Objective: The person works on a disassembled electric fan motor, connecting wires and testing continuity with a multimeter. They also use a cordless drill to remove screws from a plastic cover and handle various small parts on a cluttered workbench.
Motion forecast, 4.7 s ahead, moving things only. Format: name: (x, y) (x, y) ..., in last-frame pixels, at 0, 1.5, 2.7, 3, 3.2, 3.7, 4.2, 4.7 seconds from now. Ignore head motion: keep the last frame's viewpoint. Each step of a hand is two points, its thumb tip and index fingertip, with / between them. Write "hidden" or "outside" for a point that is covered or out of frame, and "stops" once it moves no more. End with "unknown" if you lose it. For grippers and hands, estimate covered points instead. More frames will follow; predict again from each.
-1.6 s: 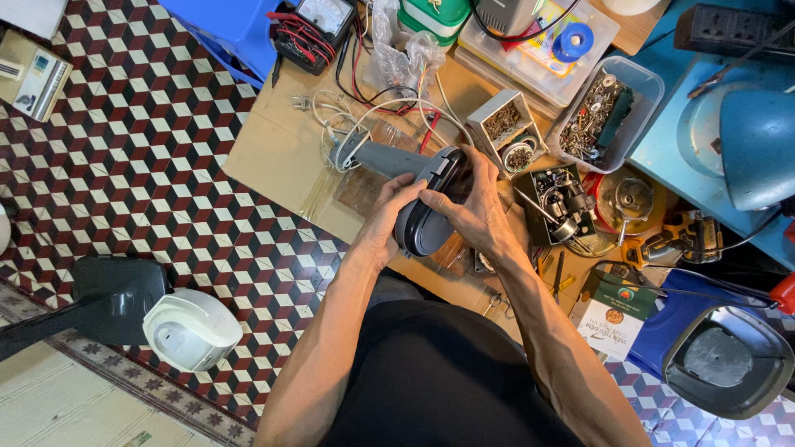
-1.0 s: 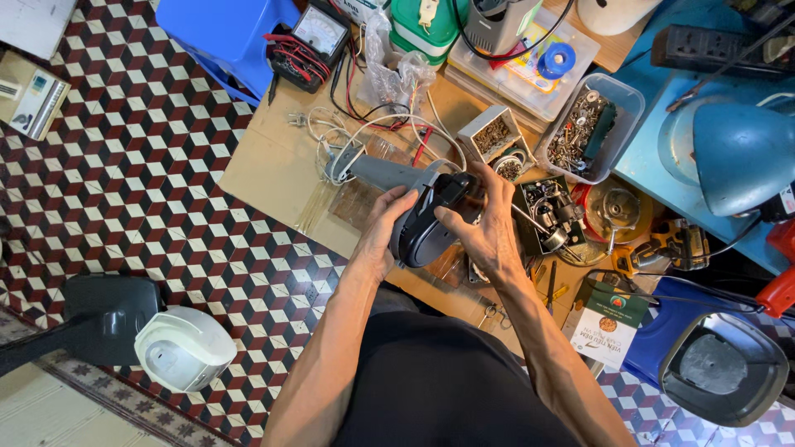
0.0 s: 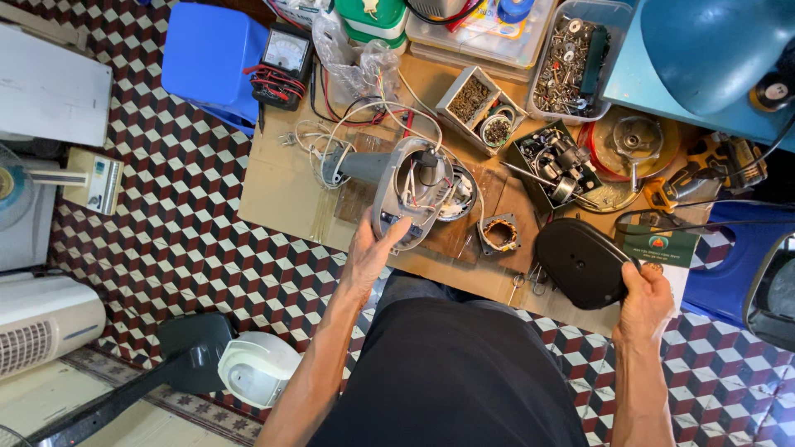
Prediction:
grey plastic fan stand housing: (404, 189) (399, 186) (392, 174) (390, 174) (390, 172) (400, 181) (400, 181) (390, 184)
black oval plastic cover: (584, 263) (565, 253) stops
left hand: (404, 223)/(393, 205) (396, 221)/(390, 204) (442, 183)/(436, 181) (441, 182)/(434, 181) (438, 180)/(431, 176) (360, 153)/(364, 129) (363, 194)/(362, 173) (369, 195)/(364, 169)
right hand: (630, 264)/(639, 260) (455, 191)/(454, 190) (454, 183)/(450, 186) (449, 178)/(448, 181) (450, 179)/(446, 182) (463, 180)/(466, 172) (417, 190)/(410, 197) (417, 191)/(414, 197)

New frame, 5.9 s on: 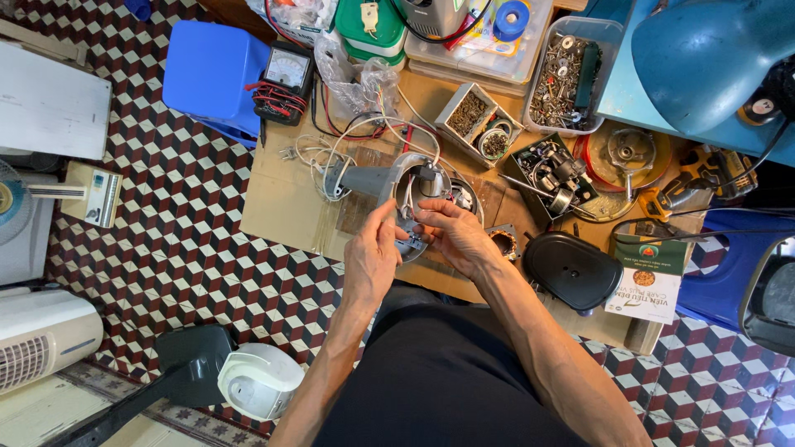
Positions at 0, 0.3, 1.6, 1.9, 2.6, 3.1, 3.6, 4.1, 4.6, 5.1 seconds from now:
grey plastic fan stand housing: (397, 196) (405, 204) (391, 212) (398, 212) (396, 210) (388, 215) stops
left hand: (390, 222)/(394, 202) (377, 211)/(376, 192) (417, 183)/(422, 177) (422, 191)/(424, 182) (419, 193)/(424, 187) (416, 194)/(414, 184) (416, 188)/(418, 179) stops
right hand: (426, 211)/(423, 207) (446, 194)/(450, 188) (475, 226)/(477, 217) (459, 242)/(456, 235) (457, 233)/(453, 227) (435, 198)/(435, 193) (428, 187)/(434, 182) stops

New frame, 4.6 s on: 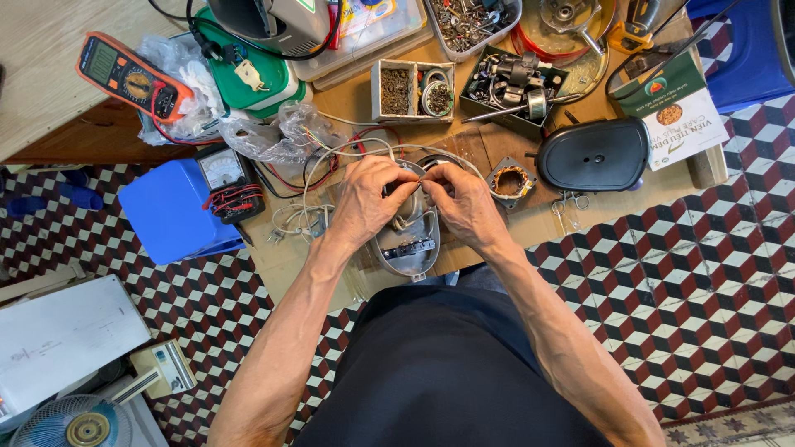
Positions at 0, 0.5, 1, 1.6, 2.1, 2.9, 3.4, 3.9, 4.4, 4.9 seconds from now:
grey plastic fan stand housing: (407, 228) (404, 230) (404, 232) (402, 231) (398, 231) (398, 232) (398, 237) (415, 245) (418, 223) (410, 217)
left hand: (415, 188)/(412, 180) (414, 187)/(408, 181) (413, 180)/(406, 176) (407, 195)/(402, 193) (404, 191)/(404, 185) (406, 177)/(400, 176) (406, 173)/(401, 170) (408, 190)/(401, 188) (389, 206)/(384, 200) (381, 203)/(378, 196)
right hand: (426, 186)/(427, 181) (421, 186)/(429, 179) (420, 175)/(427, 173) (544, 139)/(547, 142) (552, 193)/(545, 192) (619, 217)/(611, 207) (695, 177)/(671, 192) (616, 112)/(602, 107) (510, 165)/(497, 161) (543, 156)/(546, 167)

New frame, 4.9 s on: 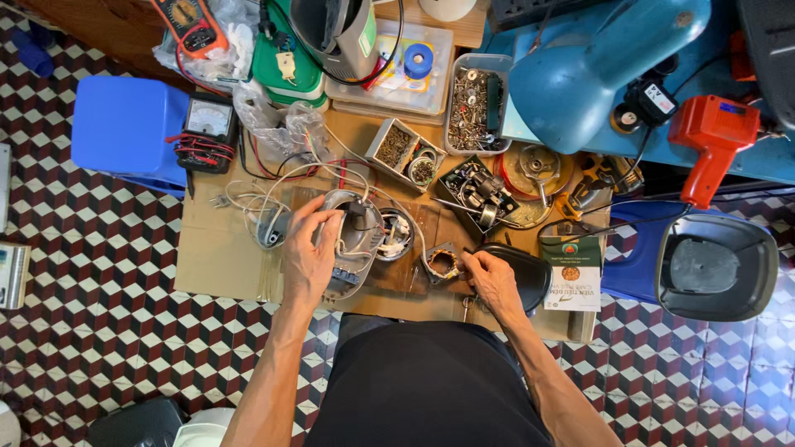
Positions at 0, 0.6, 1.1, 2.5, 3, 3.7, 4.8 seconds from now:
grey plastic fan stand housing: (350, 241) (349, 242) (352, 251) (336, 227) stops
red multimeter probe with lead: (340, 169) (340, 169) (340, 169) (340, 169) (340, 169) (295, 124) (452, 135)
black multimeter probe with lead: hidden hidden hidden hidden hidden (221, 90) (372, 72)
left hand: (335, 218)/(335, 212) (324, 228)/(321, 220) (302, 218)/(309, 211) (221, 89)/(208, 91) (204, 81)/(200, 91) (149, 48)/(182, 41) (204, 133)/(218, 149)
right hand: (466, 257)/(464, 266) (487, 230)/(487, 221) (384, 251)/(382, 244) (324, 189)/(324, 185) (292, 191)/(293, 189) (198, 79)/(203, 96) (363, 112)/(358, 91)

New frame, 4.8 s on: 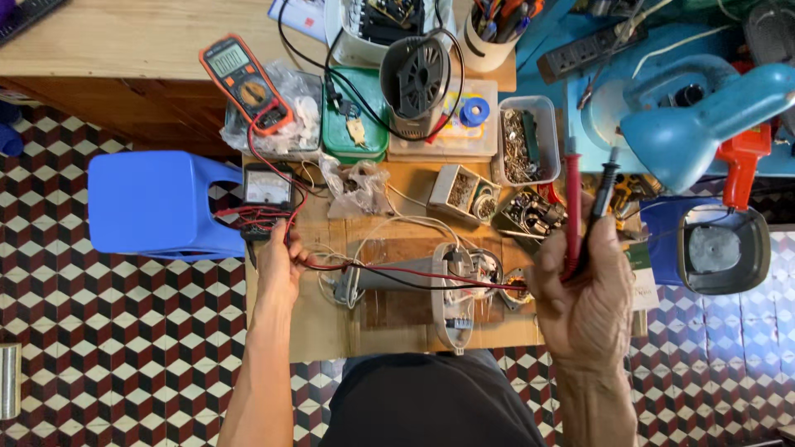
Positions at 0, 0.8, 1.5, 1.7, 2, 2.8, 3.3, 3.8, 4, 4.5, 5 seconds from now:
red multimeter probe with lead: (573, 209) (361, 343) (456, 331) (457, 333) (450, 331) (409, 301) (407, 290) (408, 281) (408, 278) (407, 275) (405, 271)
black multimeter probe with lead: (601, 201) (525, 319) (496, 299) (494, 299) (492, 299) (487, 307) (481, 299) (473, 287) stops
left hand: (282, 224)/(296, 237) (420, 364)/(401, 336) (460, 322)/(460, 310) (460, 321)/(458, 310) (463, 321)/(460, 309) (452, 320)/(445, 311) (455, 316)/(451, 309) (457, 314)/(450, 304) (455, 313)/(450, 302) (455, 307)/(450, 298) (453, 306)/(448, 296)
right hand: (604, 239)/(574, 213) (515, 333)/(497, 310) (497, 295)/(478, 286) (496, 292)/(478, 284) (493, 290)/(476, 280) (479, 292)/(464, 287) (475, 289)/(459, 284) (469, 277)/(456, 272) (468, 276)/(453, 270) (465, 274)/(451, 266) (463, 272)/(449, 265)

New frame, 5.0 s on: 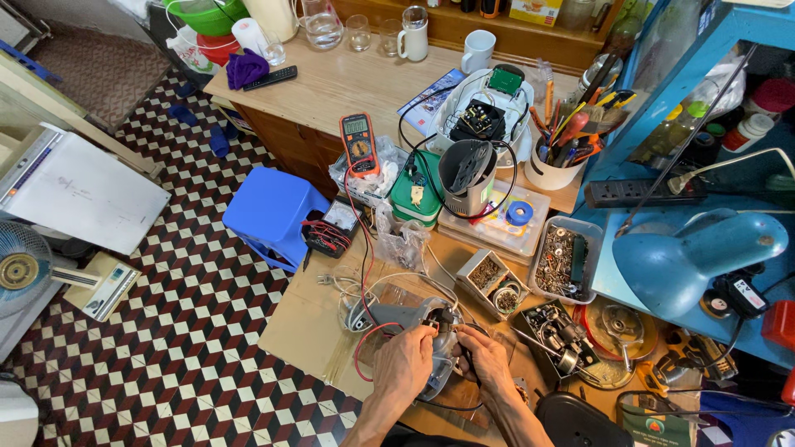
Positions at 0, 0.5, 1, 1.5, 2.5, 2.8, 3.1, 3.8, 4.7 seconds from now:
red multimeter probe with lead: (420, 327) (417, 330) (420, 326) (420, 324) (423, 335) (422, 344) (431, 391) (357, 265) (386, 253)
black multimeter probe with lead: (465, 351) (463, 354) (463, 353) (461, 350) (469, 367) (475, 375) (455, 389) (371, 264) (399, 257)
left hand: (429, 339)/(431, 332) (432, 339)/(433, 332) (432, 337)/(433, 330) (432, 334)/(433, 327) (428, 344)/(427, 337) (425, 352)/(428, 346) (440, 378)/(441, 379) (364, 270)/(366, 260) (412, 260)/(419, 245)
right hand: (462, 335)/(454, 327) (460, 336)/(452, 329) (459, 335)/(451, 327) (459, 332)/(451, 324) (471, 343)/(463, 334) (481, 349)/(469, 349) (474, 355)/(462, 352) (495, 419)/(488, 410) outside

